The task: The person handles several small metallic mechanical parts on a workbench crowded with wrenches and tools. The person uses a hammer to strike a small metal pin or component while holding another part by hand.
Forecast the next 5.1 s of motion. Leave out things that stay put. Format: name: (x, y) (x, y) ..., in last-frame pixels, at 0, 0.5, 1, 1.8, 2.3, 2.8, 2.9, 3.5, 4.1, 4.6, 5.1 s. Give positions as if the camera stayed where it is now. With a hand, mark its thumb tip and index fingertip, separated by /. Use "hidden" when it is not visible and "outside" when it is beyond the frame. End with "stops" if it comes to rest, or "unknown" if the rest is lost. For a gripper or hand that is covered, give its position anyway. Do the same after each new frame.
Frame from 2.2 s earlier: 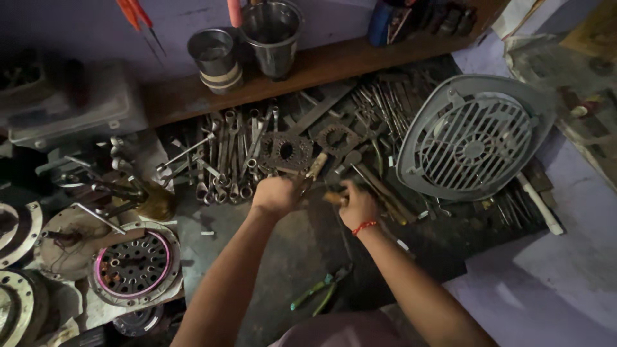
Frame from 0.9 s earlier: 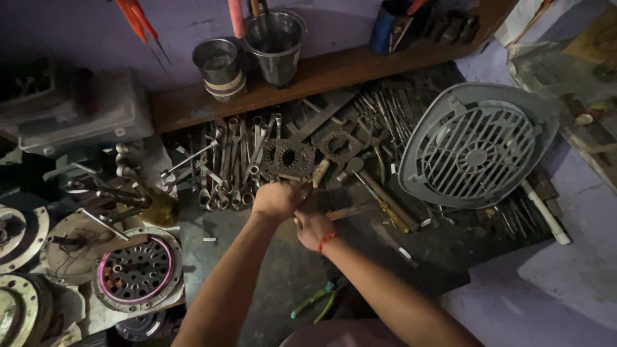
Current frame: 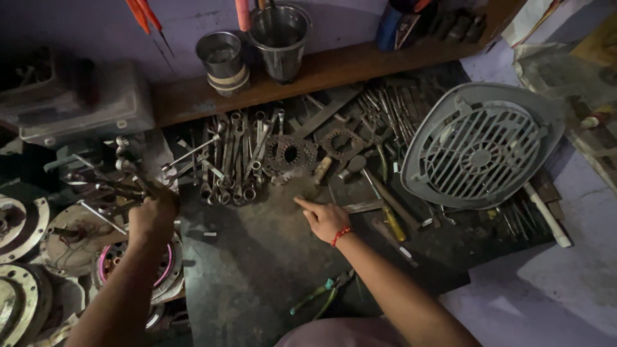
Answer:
small thin metal chisel: (304, 201) (328, 201) (333, 192) (332, 192) (314, 205) (311, 205) (312, 205) (317, 205) (325, 200) (308, 231) (301, 211)
dark metal hand tool: (147, 188) (146, 198) (136, 206) hidden hidden hidden hidden hidden hidden hidden hidden
small dark metal component: hidden hidden hidden hidden hidden hidden hidden hidden (300, 199) (265, 151) (264, 185)
left hand: (166, 209)/(167, 206) (170, 223)/(170, 229) (162, 225)/(145, 210) (139, 213)/(121, 213) (131, 205)/(116, 205) (121, 211)/(108, 209) (119, 212)/(106, 210) (189, 220)/(177, 206) (300, 206)/(308, 190) (274, 151)/(268, 153) (242, 178)/(241, 179)
right hand: (305, 211)/(295, 197) (317, 203)/(314, 186) (327, 202)/(332, 185) (329, 202)/(330, 191) (303, 217)/(311, 207) (305, 208)/(310, 202) (305, 207)/(309, 202) (308, 210)/(310, 202) (323, 204)/(325, 199) (303, 237)/(311, 231) (293, 218)/(291, 203)

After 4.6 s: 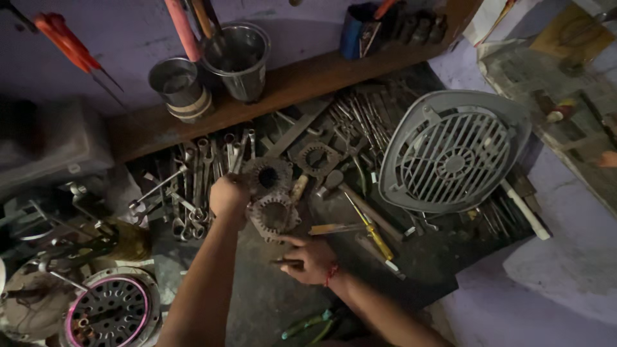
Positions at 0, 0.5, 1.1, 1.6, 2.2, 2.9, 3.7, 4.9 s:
wooden-handled hammer: (359, 200) (359, 200) (359, 200) (361, 200) (344, 220) (269, 281) (293, 245) (330, 237)
light grey square stator core: (273, 214) (280, 210) (275, 175) stops
thin toothed lamination plate: hidden (244, 238) (258, 253) (256, 253) (260, 242) (258, 245) (256, 244) (256, 256)
small thin metal chisel: (287, 262) (279, 240) (300, 193) (297, 181) stops
small dark metal component: (236, 179) (238, 216) (240, 269) (238, 264) (234, 266) (231, 270) (231, 268) hidden
left hand: (246, 179)/(240, 180) (211, 216)/(210, 216) (249, 275)/(240, 251) (250, 266)/(244, 248) (242, 262)/(243, 250) (236, 267)/(236, 257) (237, 266)/(235, 257) (262, 290)/(248, 254)
right hand: (283, 269)/(292, 261) (272, 248)/(269, 232) (283, 224)/(290, 217) (357, 211)/(365, 189) (341, 213)/(340, 229) (289, 286)/(295, 294) (314, 251)/(307, 263) (301, 205)/(294, 199)

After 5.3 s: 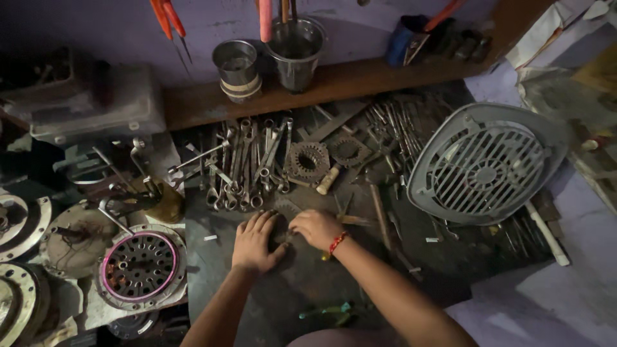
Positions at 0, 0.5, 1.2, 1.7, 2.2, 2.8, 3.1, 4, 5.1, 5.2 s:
small thin metal chisel: (294, 229) (295, 235) (299, 224) hidden hidden hidden hidden hidden hidden (308, 214)
left hand: (285, 246)/(275, 214) (291, 244)/(280, 213) (281, 235)/(280, 214) (281, 234)/(281, 215) (281, 233)/(280, 215) (281, 234)/(281, 216) (280, 234)/(281, 216) (280, 233)/(281, 216) (281, 239)/(283, 217) (282, 238)/(284, 216)
right hand: (295, 231)/(289, 227) (298, 232)/(290, 230) (296, 242)/(288, 239) (305, 225)/(302, 225) (305, 226)/(303, 225) (304, 217)/(305, 219) (300, 221)/(301, 222) (320, 217)/(313, 219) (305, 218)/(301, 217) (305, 225)/(301, 226)

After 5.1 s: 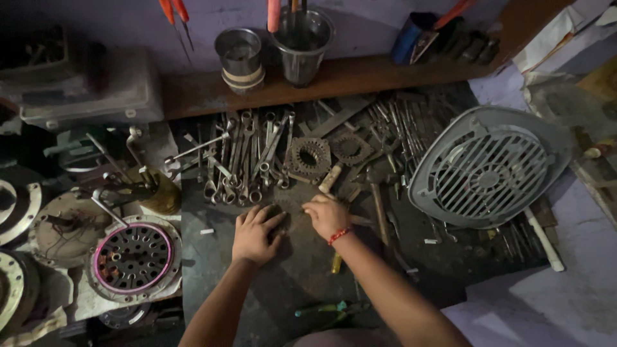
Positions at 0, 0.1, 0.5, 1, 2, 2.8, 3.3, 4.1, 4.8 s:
right hand: (305, 214)/(302, 213) (305, 221)/(301, 221) (305, 221)/(301, 222) (300, 226)/(295, 229) (304, 222)/(299, 224) (309, 218)/(305, 219) (300, 235)/(292, 235) (297, 233)/(293, 235) (298, 229)/(293, 232)

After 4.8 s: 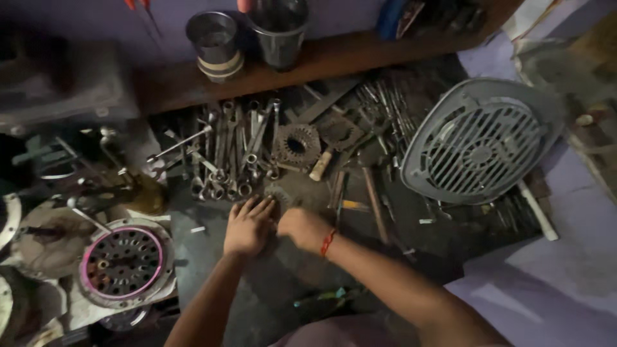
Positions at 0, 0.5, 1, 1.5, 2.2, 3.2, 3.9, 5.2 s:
right hand: (291, 221)/(286, 223) (293, 212)/(286, 213) (293, 213)/(288, 214) (300, 201)/(296, 203) (289, 227)/(283, 228) (288, 223)/(288, 221) (287, 210)/(290, 212) (293, 216)/(289, 215)

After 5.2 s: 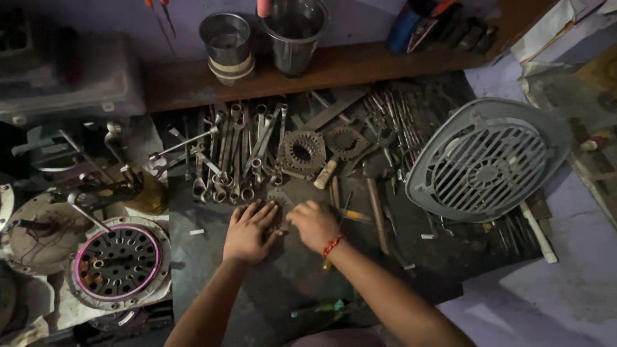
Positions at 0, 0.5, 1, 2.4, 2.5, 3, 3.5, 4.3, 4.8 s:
thin toothed lamination plate: (277, 206) (275, 207) (277, 208) (292, 199) (293, 199) (288, 196) stops
small thin metal chisel: hidden hidden hidden hidden hidden hidden (303, 203) (293, 214) (302, 206)
left hand: (278, 233)/(275, 205) (280, 237)/(274, 208) (282, 241)/(274, 208) (253, 226)/(256, 200) (258, 222)/(259, 207) (264, 233)/(263, 207) (268, 234)/(266, 210) (264, 228)/(265, 214) (265, 228)/(267, 216)
right hand: (294, 224)/(290, 223) (296, 228)/(285, 226) (298, 213)/(292, 212) (300, 197)/(296, 191) (306, 196)/(302, 189) (294, 226)/(289, 220) (296, 223)/(286, 220) (291, 232)/(285, 229) (292, 223)/(288, 220)

